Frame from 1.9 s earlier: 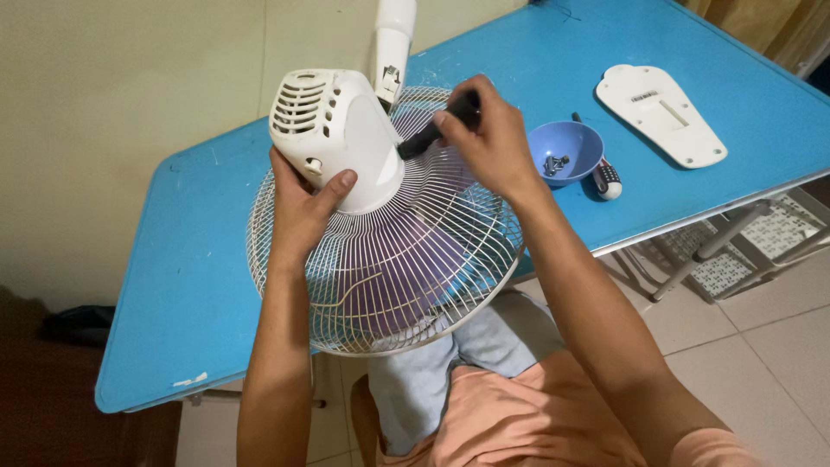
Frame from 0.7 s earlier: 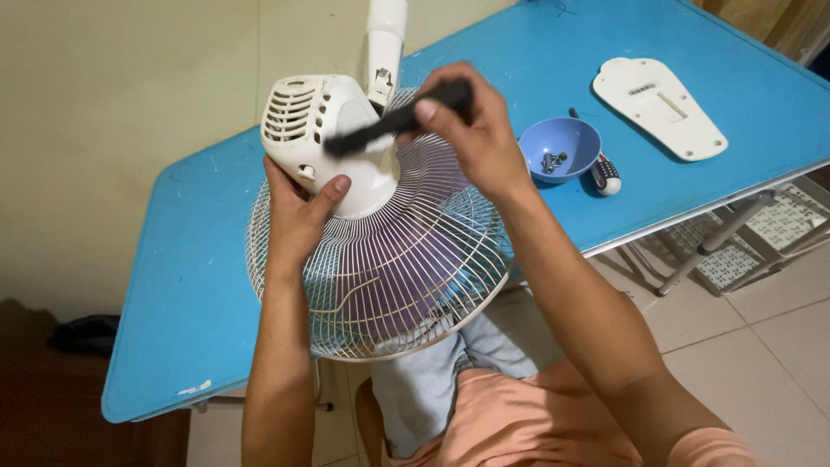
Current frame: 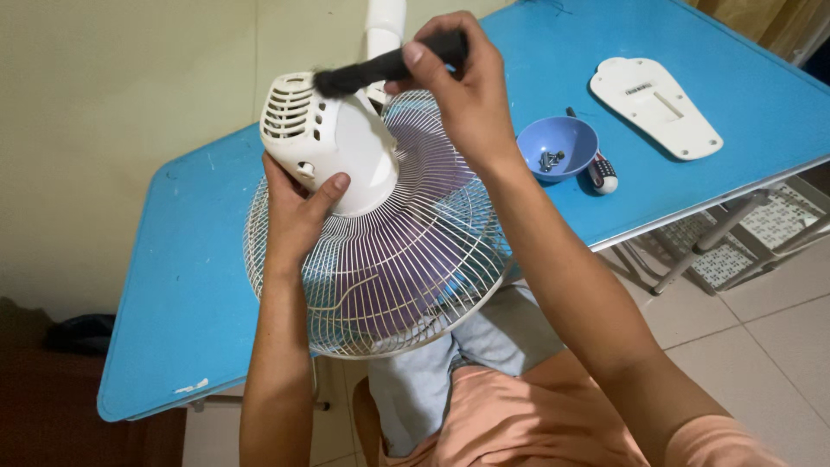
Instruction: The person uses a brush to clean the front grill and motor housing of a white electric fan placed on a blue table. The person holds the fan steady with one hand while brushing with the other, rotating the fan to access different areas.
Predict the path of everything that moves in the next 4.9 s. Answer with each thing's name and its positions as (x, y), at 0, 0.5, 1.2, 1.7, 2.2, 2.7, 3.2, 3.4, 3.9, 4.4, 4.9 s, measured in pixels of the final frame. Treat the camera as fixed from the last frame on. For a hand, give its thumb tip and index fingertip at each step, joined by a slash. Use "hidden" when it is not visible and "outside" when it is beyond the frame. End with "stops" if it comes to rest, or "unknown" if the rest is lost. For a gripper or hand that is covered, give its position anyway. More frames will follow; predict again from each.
white electric fan: (366, 204) (365, 205) (364, 205) (365, 202) (364, 211) (362, 207) (368, 220) (372, 220) (369, 213) stops
black brush: (390, 65) (423, 83) (431, 116) (404, 177) (404, 193) (426, 175) (434, 167) (409, 182) (412, 159) (395, 172) (352, 181)
left hand: (345, 176)/(292, 133) (346, 176)/(288, 130) (345, 175)/(288, 131) (343, 177)/(288, 133) (356, 178)/(250, 133) (346, 176)/(247, 122) (328, 208)/(265, 115) (331, 209)/(275, 120) (277, 184)/(262, 135) (263, 172)/(277, 136) (267, 169)/(283, 138)
right hand: (414, 52)/(420, 44) (443, 56)/(448, 59) (433, 94)/(446, 91) (403, 170)/(415, 152) (410, 200)/(412, 170) (437, 182)/(434, 153) (446, 174)/(445, 145) (422, 190)/(419, 157) (428, 174)/(431, 140) (405, 186)/(404, 152) (360, 188)/(362, 154)

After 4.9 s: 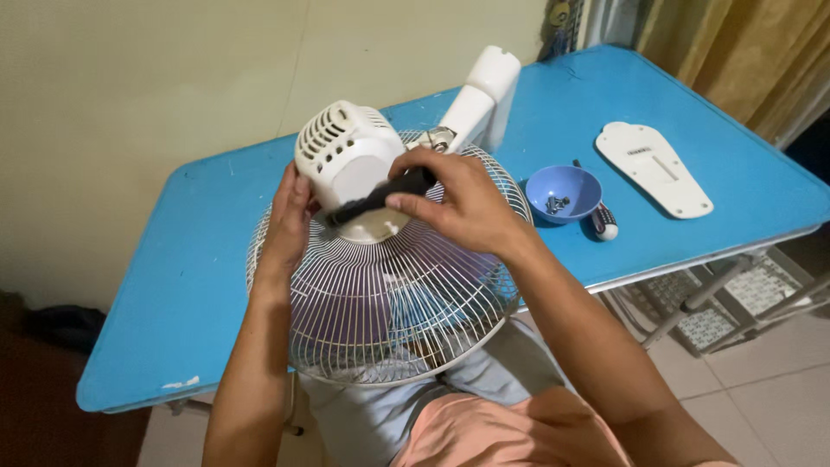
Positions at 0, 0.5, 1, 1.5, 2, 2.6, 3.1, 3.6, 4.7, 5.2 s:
white electric fan: (380, 231) (373, 235) (378, 229) (381, 225) (382, 224) (385, 225) (380, 226) (378, 229) (365, 240) (365, 245)
black brush: (380, 197) (398, 199) (465, 181) (469, 191) (460, 176) (450, 164) (445, 163) (441, 166) (441, 190) (425, 209)
left hand: (297, 179)/(313, 151) (322, 195)/(309, 149) (333, 196)/(309, 150) (331, 196)/(313, 152) (331, 195)/(313, 151) (331, 194)/(314, 151) (334, 193)/(311, 148) (339, 190)/(314, 151) (339, 198)/(306, 157) (342, 199)/(307, 160)
right hand: (387, 205)/(391, 174) (406, 197)/(419, 174) (482, 186)/(491, 178) (481, 194)/(487, 182) (467, 161)/(475, 162) (435, 161)/(450, 152) (427, 144)/(455, 147) (422, 159)/(448, 150) (425, 191)/(443, 179) (408, 214)/(418, 199)

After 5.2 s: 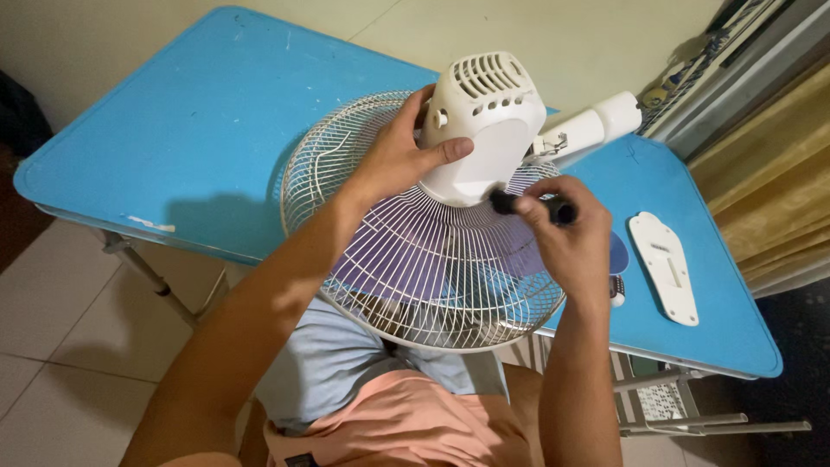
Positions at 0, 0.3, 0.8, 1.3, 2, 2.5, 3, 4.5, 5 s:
black brush: (534, 206) (555, 191) (519, 203) (532, 198) (539, 197) (544, 196) (530, 205) (526, 208) (551, 235)
right hand: (517, 201)/(532, 194) (537, 189)/(555, 175) (499, 201)/(520, 187) (514, 193)/(531, 183) (524, 193)/(542, 184) (530, 189)/(542, 183) (520, 203)/(527, 192) (520, 215)/(526, 197) (542, 246)/(558, 228)

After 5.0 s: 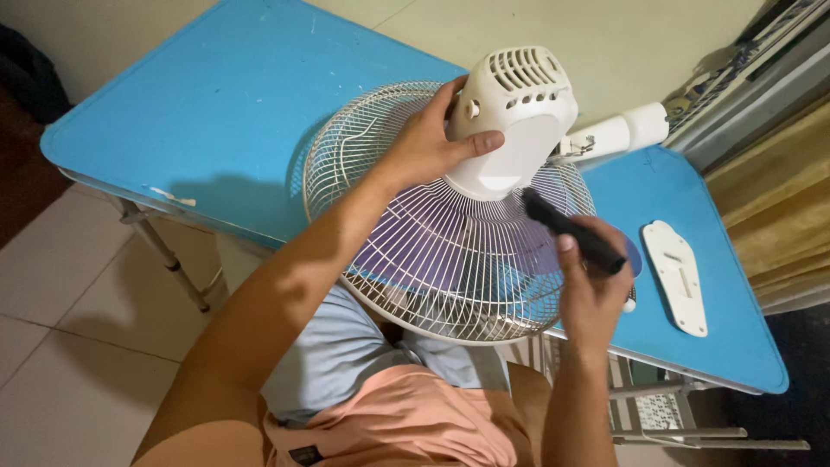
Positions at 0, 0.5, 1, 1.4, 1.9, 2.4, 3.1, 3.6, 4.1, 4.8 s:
white electric fan: (469, 195) (469, 195) (464, 176) (460, 182) (448, 183) (446, 180) (455, 188) stops
black brush: (572, 231) (548, 231) (562, 194) (562, 180) (565, 181) (566, 187) (541, 203) (545, 203) (549, 208) (555, 200)
left hand: (499, 146)/(466, 80) (500, 149)/(467, 79) (487, 179)/(439, 97) (444, 261)/(424, 210) (482, 305)/(459, 250) (487, 328)/(475, 274) (415, 317)/(414, 211) (462, 338)/(433, 241) (457, 343)/(442, 252) (456, 313)/(421, 231)
right hand: (562, 241)/(579, 224) (536, 241)/(552, 225) (559, 207)/(569, 190) (552, 184)/(561, 173) (558, 174)/(564, 173) (560, 182)/(566, 179) (534, 203)/(538, 193) (538, 202)/(541, 193) (541, 213)/(546, 198) (545, 198)/(549, 191)

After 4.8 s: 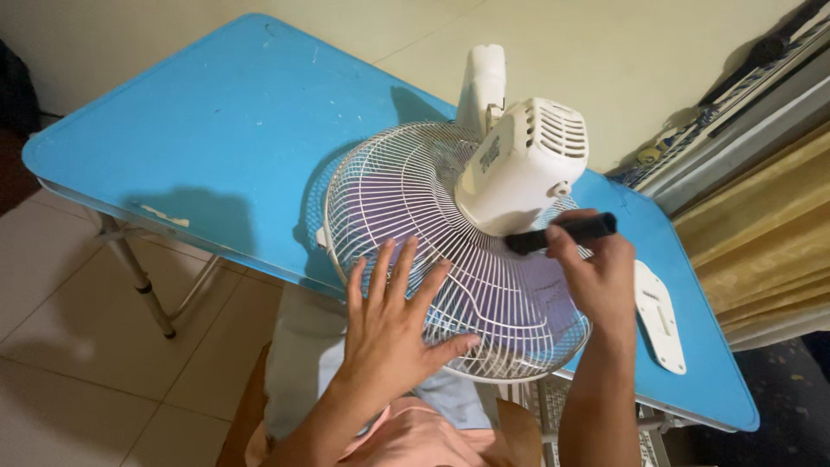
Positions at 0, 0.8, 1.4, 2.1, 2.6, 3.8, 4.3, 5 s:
white electric fan: (477, 224) (483, 223) (482, 222) (470, 199) stops
black brush: (562, 233) (541, 241) (506, 219) (526, 208) (500, 188) (479, 175) (488, 182) (479, 172)
left hand: (475, 339)/(443, 258) (470, 328)/(444, 263) (471, 337)/(440, 260) (469, 311)/(441, 250) (448, 276)/(420, 222) stops
right hand: (553, 232)/(556, 225) (532, 247)/(536, 231) (493, 224)/(505, 203) (520, 219)/(522, 203) (491, 190)/(493, 177) (469, 180)/(474, 169) (478, 186)/(483, 174) (469, 176)/(473, 163)

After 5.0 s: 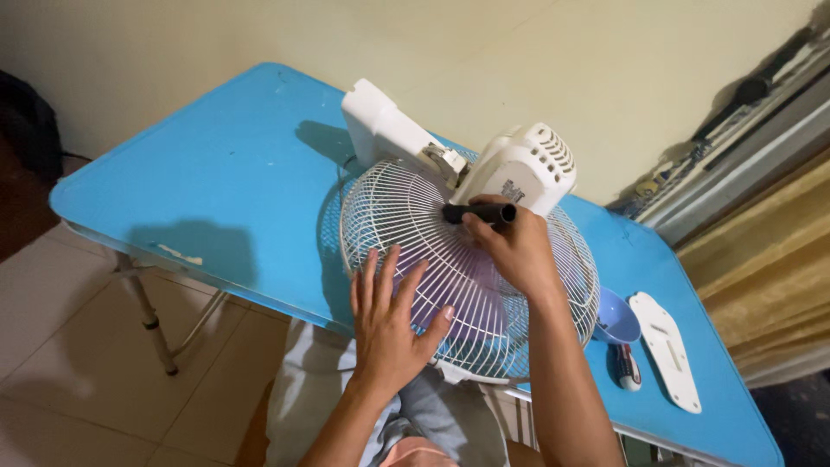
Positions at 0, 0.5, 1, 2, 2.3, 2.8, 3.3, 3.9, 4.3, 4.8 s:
black brush: (479, 213) (459, 197) (444, 181) (459, 185) (463, 191) (462, 200) (475, 204) (459, 221) (473, 218) (464, 223)
left hand: (448, 309)/(421, 261) (450, 309)/(422, 260) (450, 310)/(422, 263) (477, 367)/(451, 291) (498, 372)/(471, 307) (429, 249)/(411, 213) (440, 257)/(409, 225) (432, 270)/(412, 239) stops
right hand: (469, 216)/(473, 204) (449, 205)/(452, 186) (430, 192)/(438, 177) (451, 188)/(455, 194) (453, 189)/(459, 179) (456, 207)/(455, 194) (464, 201)/(474, 196) (457, 225)/(467, 212) (472, 220)/(482, 211) (465, 224)/(474, 213)

